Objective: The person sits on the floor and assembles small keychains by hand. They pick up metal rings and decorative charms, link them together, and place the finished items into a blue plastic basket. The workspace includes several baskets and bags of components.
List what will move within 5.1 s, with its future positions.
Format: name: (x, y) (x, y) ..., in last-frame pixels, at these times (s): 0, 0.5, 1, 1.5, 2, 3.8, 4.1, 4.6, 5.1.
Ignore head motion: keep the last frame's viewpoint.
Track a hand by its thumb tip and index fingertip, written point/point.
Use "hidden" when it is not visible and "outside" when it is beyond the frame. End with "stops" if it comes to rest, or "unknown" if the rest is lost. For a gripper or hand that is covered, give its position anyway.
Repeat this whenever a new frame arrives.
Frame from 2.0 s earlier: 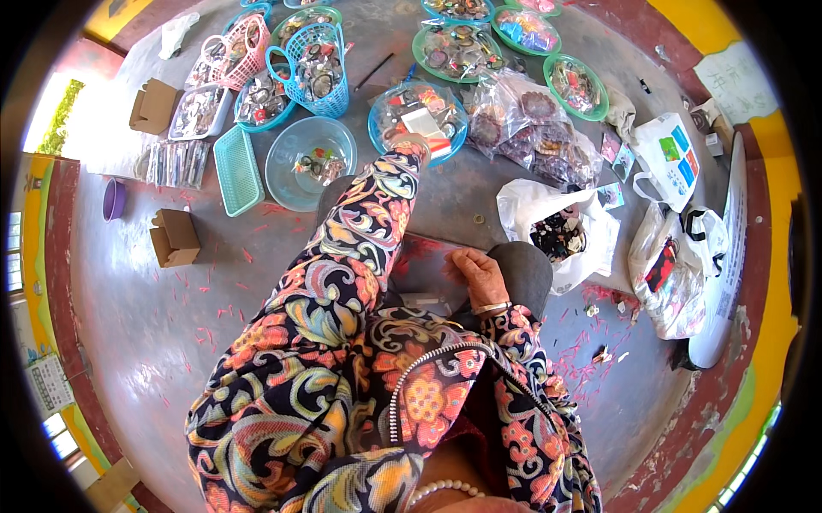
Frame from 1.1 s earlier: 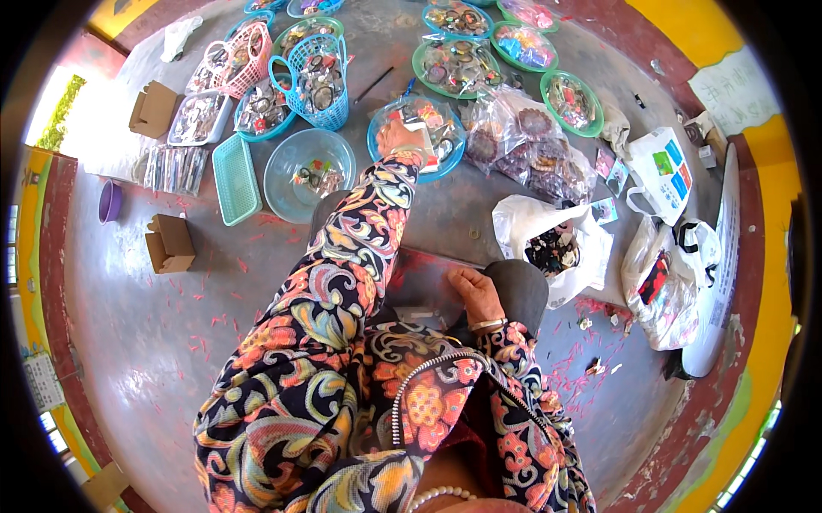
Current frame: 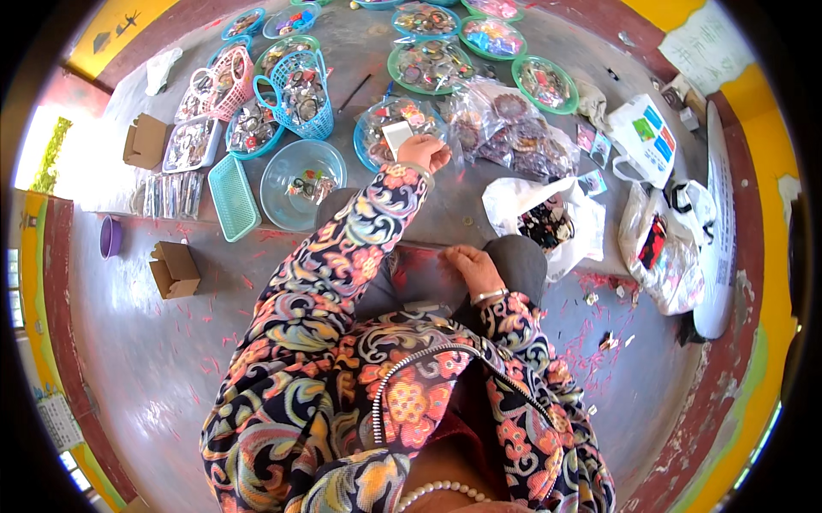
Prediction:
small clear plastic bag with red strip: (455, 151) (466, 219) (452, 243) (454, 240) (451, 241) (436, 272) (441, 257) (439, 260) (437, 250)
left hand: (437, 140)/(437, 142) (445, 238)/(442, 234) (432, 247)/(437, 245) (437, 244)/(442, 242) (435, 245)/(443, 241) (432, 266)/(433, 266) (430, 242)/(425, 241) (434, 242)/(426, 246) (424, 237)/(418, 237)
right hand: (451, 250)/(442, 257) (480, 238)/(466, 232) (461, 260)/(456, 260) (460, 257)/(457, 255) (456, 259)/(459, 261) (450, 274)/(450, 271) (464, 252)/(454, 248) (460, 254)/(452, 253) (463, 256)/(464, 239)

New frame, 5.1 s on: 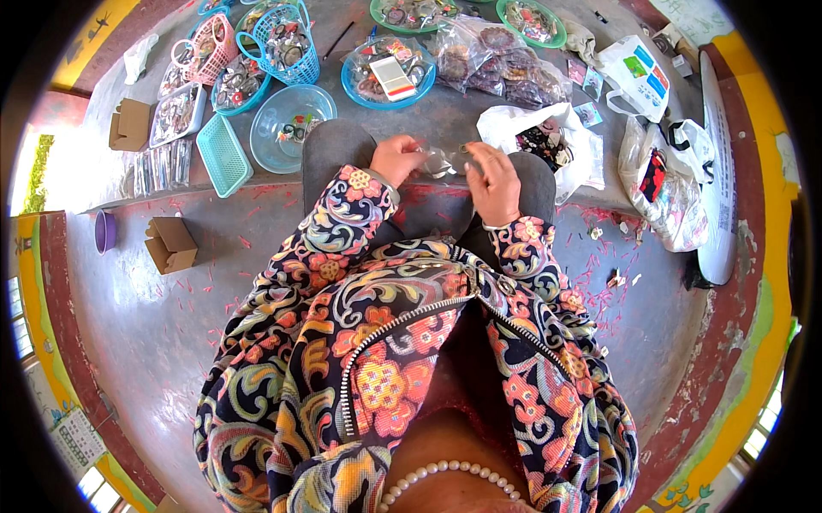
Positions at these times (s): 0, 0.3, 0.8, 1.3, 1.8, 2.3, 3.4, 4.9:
small clear plastic bag with red strip: (442, 165) (434, 183) (441, 182) (446, 164) (445, 172) (443, 172) (453, 159) (438, 166)
left hand: (428, 156)/(421, 157) (437, 179)/(428, 175) (442, 172)/(437, 170) (429, 145)/(434, 144) (436, 154)/(444, 157) (434, 154)/(444, 155) (428, 148)/(436, 144) (429, 160)/(432, 158)
right hand: (470, 166)/(469, 148) (445, 193)/(436, 176) (448, 191)/(449, 188) (472, 161)/(465, 159) (467, 167)/(453, 169) (466, 166)/(451, 166) (467, 171)/(463, 157) (526, 150)/(527, 156)

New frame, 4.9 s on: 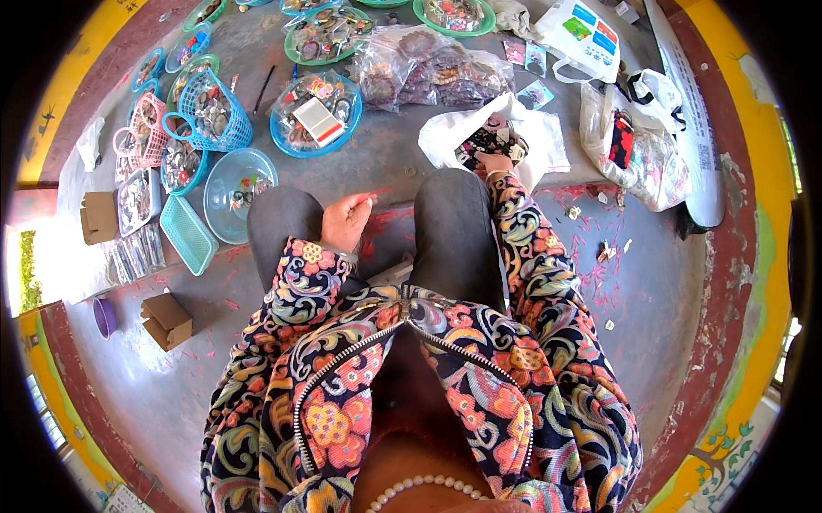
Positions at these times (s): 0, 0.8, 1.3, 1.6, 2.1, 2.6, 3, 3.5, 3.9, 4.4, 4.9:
small clear plastic bag with red strip: (380, 204) (375, 204) (372, 200) (370, 198) (380, 205) (401, 243) (419, 252) (421, 250) (404, 232) (397, 237) (401, 245)
black elastic hair tie with beads: hidden hidden (518, 172) (529, 155) (502, 141) (464, 228) (434, 232) (427, 236) (424, 218) (408, 231) (409, 236)
left hand: (368, 202)/(372, 198) (366, 204)/(369, 201) (359, 202)/(362, 196) (358, 201)/(362, 195) (369, 205)/(375, 201) (391, 243)/(398, 240) (414, 250)/(425, 248) (411, 247)/(425, 246) (401, 224)/(409, 222) stops
right hand: (476, 152)/(479, 158) (492, 169)/(492, 177) (524, 164)/(519, 162) (562, 158)/(551, 154) (559, 152)/(550, 137) (507, 220)/(506, 206) (457, 236)/(452, 227) (444, 235)/(440, 231) (442, 226)/(441, 219) (425, 233)/(423, 229) (427, 239)/(426, 237)

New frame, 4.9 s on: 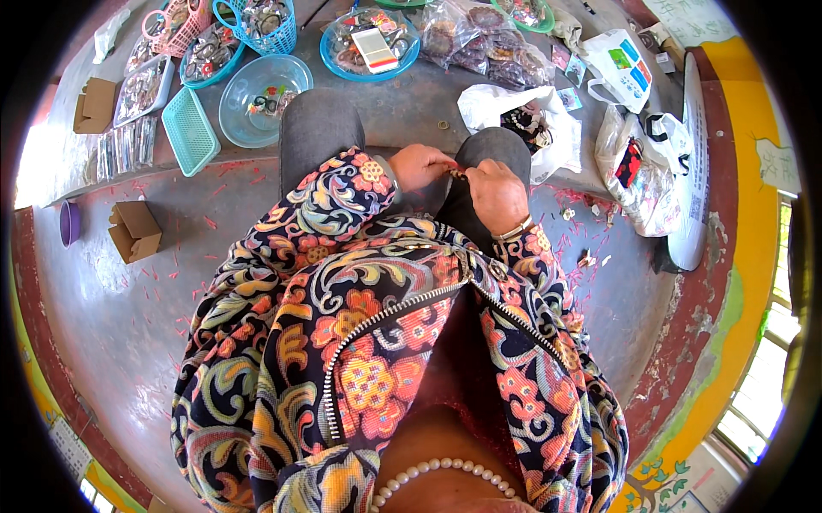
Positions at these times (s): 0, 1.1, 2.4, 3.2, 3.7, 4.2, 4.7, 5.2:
black elastic hair tie with beads: (459, 173) (451, 157) (445, 167) (438, 171) (440, 174) (446, 170) (447, 175) (444, 177)
left hand: (446, 167)/(457, 165) (440, 150)/(454, 152) stops
right hand: (476, 181)/(474, 179) (475, 164)/(478, 146) (463, 170)/(461, 161) (448, 177)/(451, 170) (463, 165)/(464, 158) (469, 163)/(472, 155) (465, 167)/(465, 161) (455, 176)/(456, 166)

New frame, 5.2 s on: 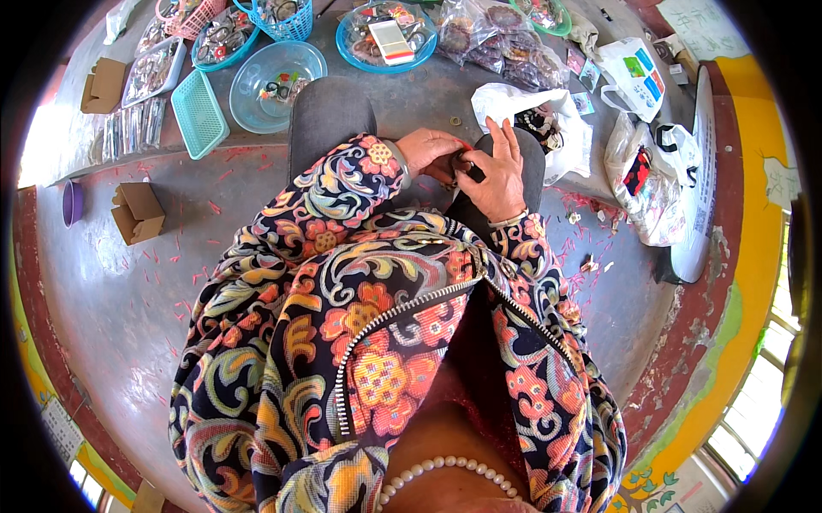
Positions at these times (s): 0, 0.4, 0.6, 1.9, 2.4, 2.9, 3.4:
left hand: (457, 140)/(469, 150) (459, 142)/(469, 153) (458, 144)/(467, 154) (457, 171)/(463, 166) (453, 178)/(455, 172) (453, 177)/(454, 173) (454, 177)/(462, 166)
right hand: (467, 171)/(469, 160) (460, 174)/(461, 167) (453, 180)/(454, 171) (464, 162)/(469, 155) (464, 166)/(468, 160) (460, 165)/(464, 159) (460, 167)/(458, 161)

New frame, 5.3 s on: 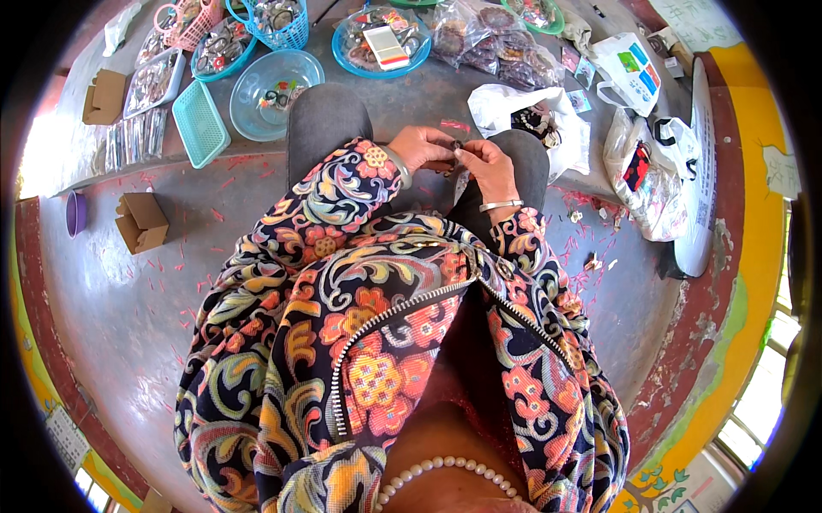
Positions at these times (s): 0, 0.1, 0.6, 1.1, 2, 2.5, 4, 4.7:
right hand: (462, 151)/(463, 151) (460, 152)/(461, 153) (459, 150)/(458, 151) (463, 148)/(464, 148) (469, 145)/(469, 147) (457, 152)/(457, 153) (475, 145)/(471, 145) (477, 143)/(473, 144)

